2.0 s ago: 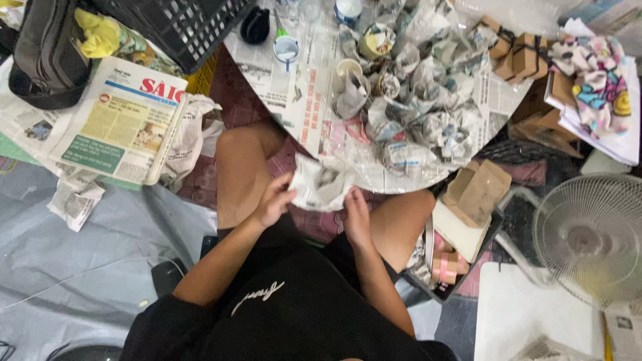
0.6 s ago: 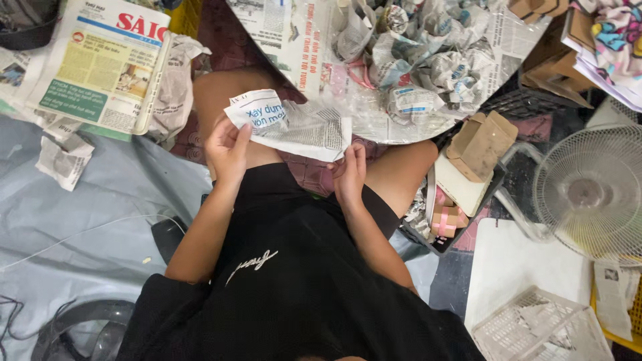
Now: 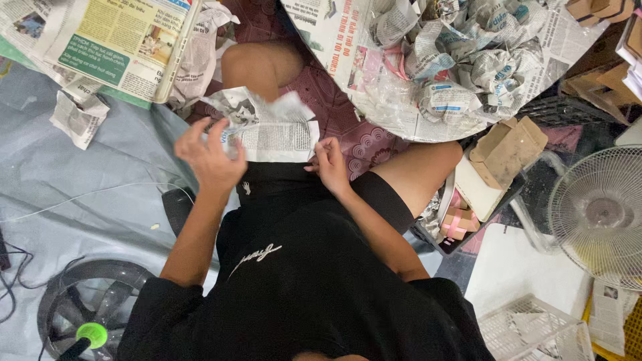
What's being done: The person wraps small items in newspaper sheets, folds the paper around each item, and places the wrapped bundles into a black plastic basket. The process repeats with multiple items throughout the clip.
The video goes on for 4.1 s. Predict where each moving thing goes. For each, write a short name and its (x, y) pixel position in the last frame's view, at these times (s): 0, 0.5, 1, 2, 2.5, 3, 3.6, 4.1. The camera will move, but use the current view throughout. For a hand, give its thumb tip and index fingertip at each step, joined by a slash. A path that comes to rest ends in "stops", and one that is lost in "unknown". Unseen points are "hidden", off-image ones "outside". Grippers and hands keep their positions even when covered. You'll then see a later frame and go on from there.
newspaper sheet with blue headline: (269, 130) (253, 124) (255, 125) (256, 127) (258, 132) (259, 140) (255, 121) (248, 135)
blue and white ceramic cup: outside outside outside outside outside outside (246, 122) (252, 146)
left hand: (236, 140)/(222, 122) (261, 131)/(258, 104) (284, 143)/(281, 139) (287, 143)/(299, 129) (281, 146)/(298, 134) (294, 155)/(295, 141) (297, 187)/(292, 164) (214, 130)/(195, 116)
right hand: (317, 146)/(317, 147) (311, 150)/(310, 152) (338, 102)/(337, 91) outside (330, 35)/(332, 37) outside (271, 147)/(265, 140) (271, 159)/(265, 153)

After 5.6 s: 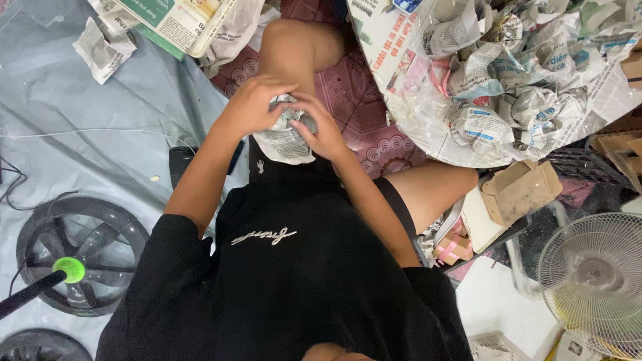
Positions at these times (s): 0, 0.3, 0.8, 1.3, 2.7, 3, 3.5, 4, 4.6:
newspaper sheet with blue headline: (286, 130) (292, 129) (285, 133) (279, 128) (284, 104) (299, 88) (365, 77) (404, 3) outside
left hand: (284, 105)/(294, 86) (282, 101)/(291, 93) (288, 104)/(297, 96) (290, 105)/(299, 98) (277, 103)/(266, 93) (287, 118)/(274, 95) (353, 108)/(364, 53) (401, 37)/outside outside
right hand: (292, 124)/(292, 105) (320, 129)/(321, 128) (300, 138)/(296, 117) (298, 157)/(295, 124) (293, 132)/(285, 120) (310, 115)/(312, 104) (348, 103)/(358, 100) (420, 90)/(424, 70) (373, 108)/(377, 93)

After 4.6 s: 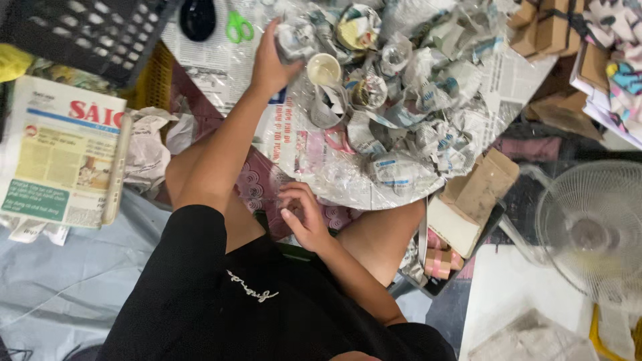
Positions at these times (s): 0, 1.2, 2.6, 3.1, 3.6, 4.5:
left hand: (302, 64)/(279, 20) outside outside outside outside (287, 262)/(271, 241)
right hand: (283, 212)/(282, 196) (212, 216)/(202, 198) (198, 221)/(190, 207) (198, 224)/(190, 208) (222, 220)/(215, 205) (319, 259)/(309, 241)

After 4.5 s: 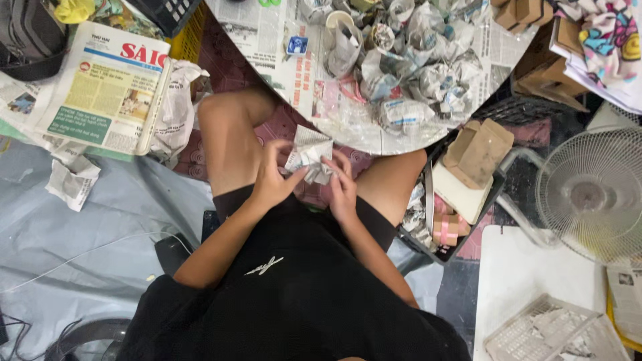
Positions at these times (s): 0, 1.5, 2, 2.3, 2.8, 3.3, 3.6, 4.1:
crumpled newspaper sheet with blue lettering: (310, 154) (297, 159) (277, 178) (275, 175) (251, 173) (255, 149) (264, 164) (244, 159)
left hand: (304, 171)/(290, 149) (260, 155)/(257, 147) (246, 146)/(247, 143) (227, 149)/(233, 138) (238, 203)/(243, 220) (264, 174)/(230, 148) (272, 192)/(258, 172) (265, 193)/(270, 183)
right hand: (332, 174)/(323, 161) (342, 164)/(337, 161) (326, 176)/(320, 167) (321, 157)/(315, 154) (284, 126)/(281, 133) (294, 128)/(293, 134) (309, 139)/(311, 141) (274, 161)/(286, 128)

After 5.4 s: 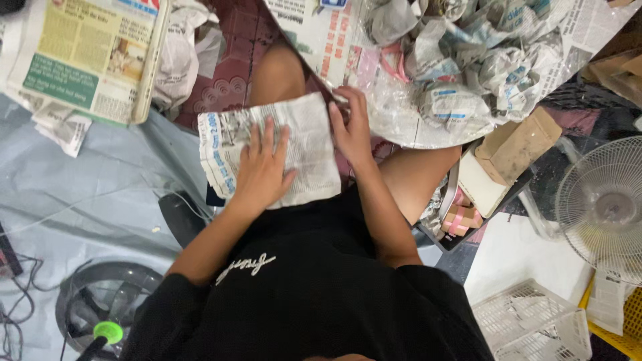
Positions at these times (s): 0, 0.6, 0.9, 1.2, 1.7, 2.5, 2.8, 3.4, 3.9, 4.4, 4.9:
crumpled newspaper sheet with blue lettering: (271, 150) (263, 146) (266, 145) (266, 148) (249, 166) (259, 163) (277, 174) (288, 156) (267, 173) (262, 178) (259, 177)
cream ceramic cup: hidden hidden hidden (356, 3) (275, 136) (280, 154) (276, 158) (277, 156) hidden hidden hidden
left hand: (293, 173)/(286, 127) (289, 177)/(293, 129) (290, 176)/(295, 131) (301, 172)/(296, 135) (279, 180)/(291, 161) (216, 149)/(187, 125) (249, 168)/(249, 159) (281, 180)/(265, 163) (278, 188)/(269, 158) (267, 152)/(272, 134) (263, 141)/(268, 131)
right hand: (332, 104)/(336, 90) outside outside (352, 8)/outside (283, 158)/(280, 146) (293, 177)/(292, 168) (287, 180)/(288, 172) (319, 137)/(315, 131) (280, 175)/(277, 159) (284, 196)/(274, 169) (290, 182)/(276, 181)

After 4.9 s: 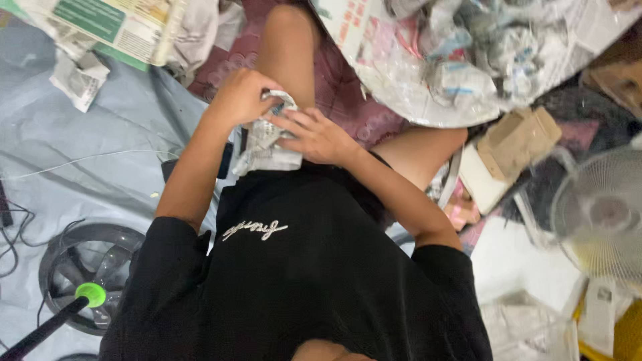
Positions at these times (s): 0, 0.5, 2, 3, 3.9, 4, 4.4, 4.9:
crumpled newspaper sheet with blue lettering: (269, 135) (263, 133) (276, 121) (282, 112) (284, 114) (288, 110) (320, 12) outside
left hand: (278, 99)/(284, 91) (278, 100)/(281, 94) (263, 152)/(273, 139) (269, 109)/(275, 70) (286, 143)/(290, 85) (291, 138)/(297, 81) (318, 40)/outside outside
right hand: (298, 147)/(284, 143) (292, 128)/(297, 124) (297, 119)/(289, 94) (285, 140)/(283, 117) (299, 135)/(292, 123) (303, 133)/(296, 120) (346, 113)/(364, 88) (340, 123)/(352, 103)

